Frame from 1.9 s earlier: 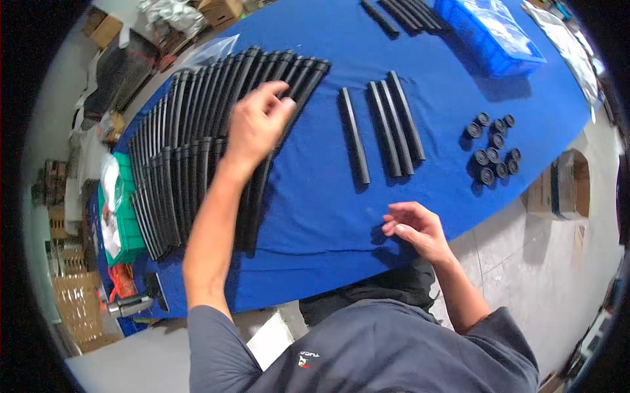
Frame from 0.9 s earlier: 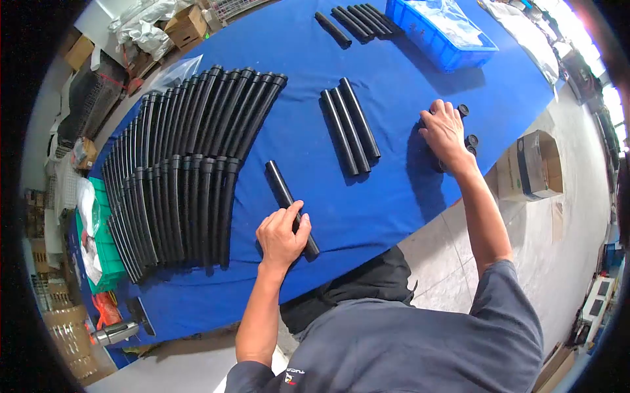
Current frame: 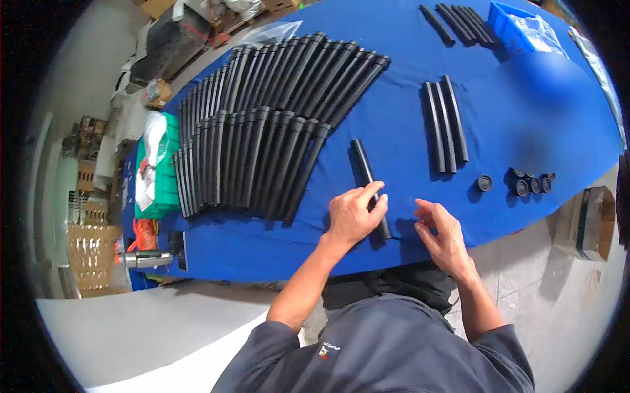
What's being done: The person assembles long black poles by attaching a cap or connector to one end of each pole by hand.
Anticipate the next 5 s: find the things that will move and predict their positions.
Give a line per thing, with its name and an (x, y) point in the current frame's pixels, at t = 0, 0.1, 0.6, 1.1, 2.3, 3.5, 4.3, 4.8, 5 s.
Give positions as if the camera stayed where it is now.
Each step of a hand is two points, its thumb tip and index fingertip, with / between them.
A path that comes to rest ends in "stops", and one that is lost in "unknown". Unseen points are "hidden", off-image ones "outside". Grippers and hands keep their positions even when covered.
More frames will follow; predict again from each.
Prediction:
black plastic pole: (372, 189) (375, 200) (394, 230) (396, 223) (378, 210) (384, 236) (388, 236) (381, 202) (376, 194)
left hand: (384, 196)/(379, 184) (385, 200)/(379, 191) (380, 234)/(377, 208) (382, 233)/(396, 210) (369, 207)/(370, 192) (381, 248)/(388, 227) (378, 250)/(387, 229) (386, 207)/(399, 207) (395, 204)/(401, 196)
right hand: (420, 225)/(419, 201) (407, 231)/(405, 204) (406, 242)/(405, 216) (416, 235)/(415, 204) (412, 246)/(412, 206) (415, 243)/(408, 221) (411, 244)/(410, 223) (405, 233)/(412, 215) (432, 230)/(448, 201)

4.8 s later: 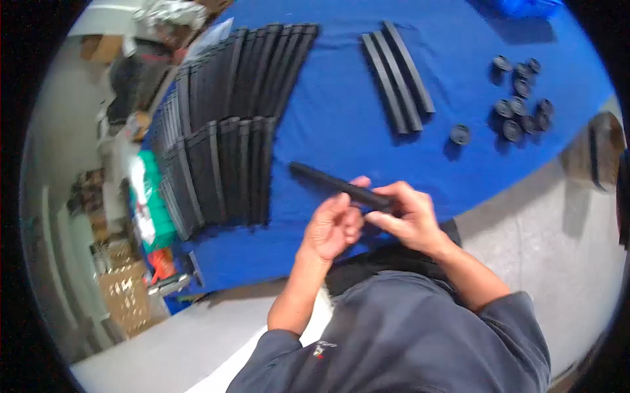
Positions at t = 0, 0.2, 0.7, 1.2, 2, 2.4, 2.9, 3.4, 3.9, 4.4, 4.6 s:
black plastic pole: (341, 186) (332, 180) (314, 183) (316, 183) (320, 181) (332, 184) (332, 186) (334, 189) stops
round black cap: (460, 135) (460, 135) (428, 160) (394, 185) (397, 186) (411, 187) (408, 187) (411, 185) (413, 184) (410, 195) (408, 194)
left hand: (341, 193)/(361, 187) (347, 189)/(358, 175) (344, 187)/(342, 169) (352, 186)/(345, 169) (357, 184)/(350, 171) (327, 188)/(330, 165) (321, 187)/(322, 174) (327, 193)/(322, 177) (330, 194)/(323, 177) (333, 194)/(331, 176) (332, 194)/(330, 176)
right hand: (369, 216)/(376, 194) (394, 213)/(408, 173) (422, 176)/(426, 150) (385, 197)/(387, 173) (386, 197)/(387, 173) (389, 199)/(395, 180) (383, 198)/(390, 178) (387, 200)/(392, 177) (389, 194)/(394, 175) (386, 201)/(390, 186) (385, 203)/(389, 186)

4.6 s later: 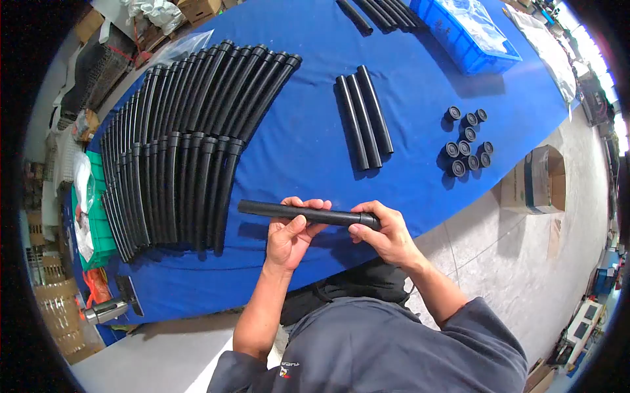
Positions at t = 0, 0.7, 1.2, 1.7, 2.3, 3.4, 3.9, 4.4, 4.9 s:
round black cap: (370, 221) (367, 223) (366, 227) (372, 234) (372, 234) stops

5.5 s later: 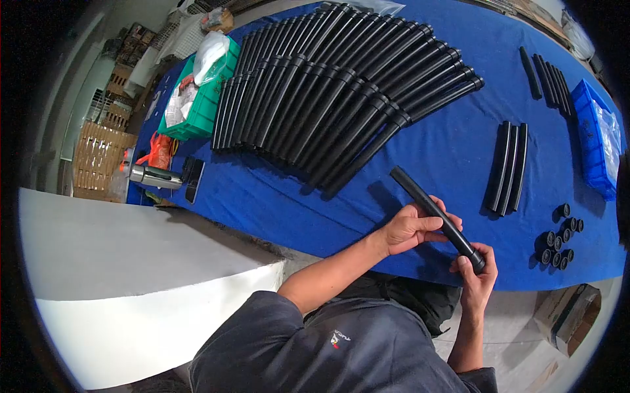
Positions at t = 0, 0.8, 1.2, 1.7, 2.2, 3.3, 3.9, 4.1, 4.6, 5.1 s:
black plastic pole: (437, 214) (438, 215) (438, 214) (437, 214) (438, 212) (279, 106) (287, 100) stops
round black cap: (476, 263) (475, 266) (476, 263) (473, 264) (478, 258) (302, 59) (310, 61) stops
left hand: (439, 220)/(444, 208) (439, 219)/(445, 209) (440, 219)/(445, 209) (439, 217)/(444, 207) (439, 216)/(446, 204) (308, 103)/(299, 79) (300, 93)/(291, 82) (299, 95)/(291, 84) (357, 103)/(346, 83) (485, 172)/(510, 167)
right hand: (461, 257)/(468, 249) (464, 254)/(474, 245) (462, 259)/(471, 246) (462, 255)/(473, 246) (466, 251)/(472, 241) (472, 249)/(478, 230) (473, 249)/(475, 235) (473, 249)/(474, 235) stops

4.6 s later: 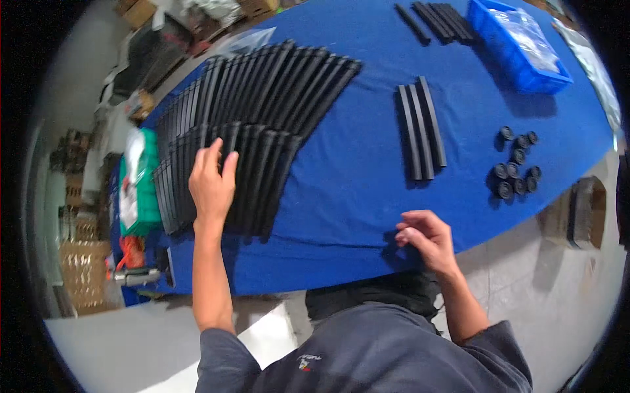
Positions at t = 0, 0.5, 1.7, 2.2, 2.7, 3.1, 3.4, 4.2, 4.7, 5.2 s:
black plastic pole: (411, 132) (410, 132) (342, 191) (341, 192) (343, 206) (373, 237) (373, 239) (347, 220) (365, 235) (379, 235)
round black cap: (506, 134) (506, 134) (492, 129) (463, 176) stops
left hand: (237, 156)/(223, 143) (391, 148)/(415, 129) (351, 190)/(350, 170) (350, 190)/(349, 171) (349, 198)/(342, 191) (359, 245)/(357, 221) (360, 243)/(364, 226) (357, 234)/(358, 215) (349, 235)/(360, 240) (362, 244)/(367, 225)
right hand: (407, 230)/(403, 216) (406, 232)/(402, 218) (486, 133)/(491, 120) (454, 184)/(465, 148) (377, 244)/(377, 212) (386, 252)/(385, 224) (391, 251)/(386, 224) (387, 262)/(387, 216) (392, 250)/(389, 225) (395, 252)/(392, 224)

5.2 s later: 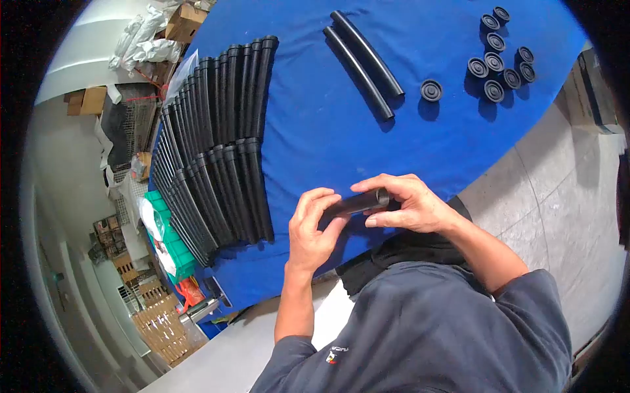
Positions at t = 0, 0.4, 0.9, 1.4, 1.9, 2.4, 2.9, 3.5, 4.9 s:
black plastic pole: (352, 204) (346, 215) (294, 201) (307, 201) (303, 194) (301, 188) (301, 190) (309, 187) (315, 188)
round black cap: (431, 90) (431, 90) (431, 90) (431, 90) (428, 89) (373, 168) (377, 175) (385, 182) (388, 180)
left hand: (343, 218)/(337, 199) (336, 232)/(338, 204) (318, 209)/(317, 193) (327, 214)/(319, 183) (302, 202)/(307, 177) (321, 186)/(315, 171) (324, 188)/(319, 172) (334, 190)/(329, 169) (313, 192)/(309, 178)
right hand: (370, 221)/(356, 190) (371, 223)/(355, 197) (361, 234)/(346, 183) (360, 214)/(356, 190) (437, 105)/(416, 85) (363, 186)/(363, 159) (367, 190)/(366, 164) (364, 196)/(364, 170) (365, 194)/(369, 174)

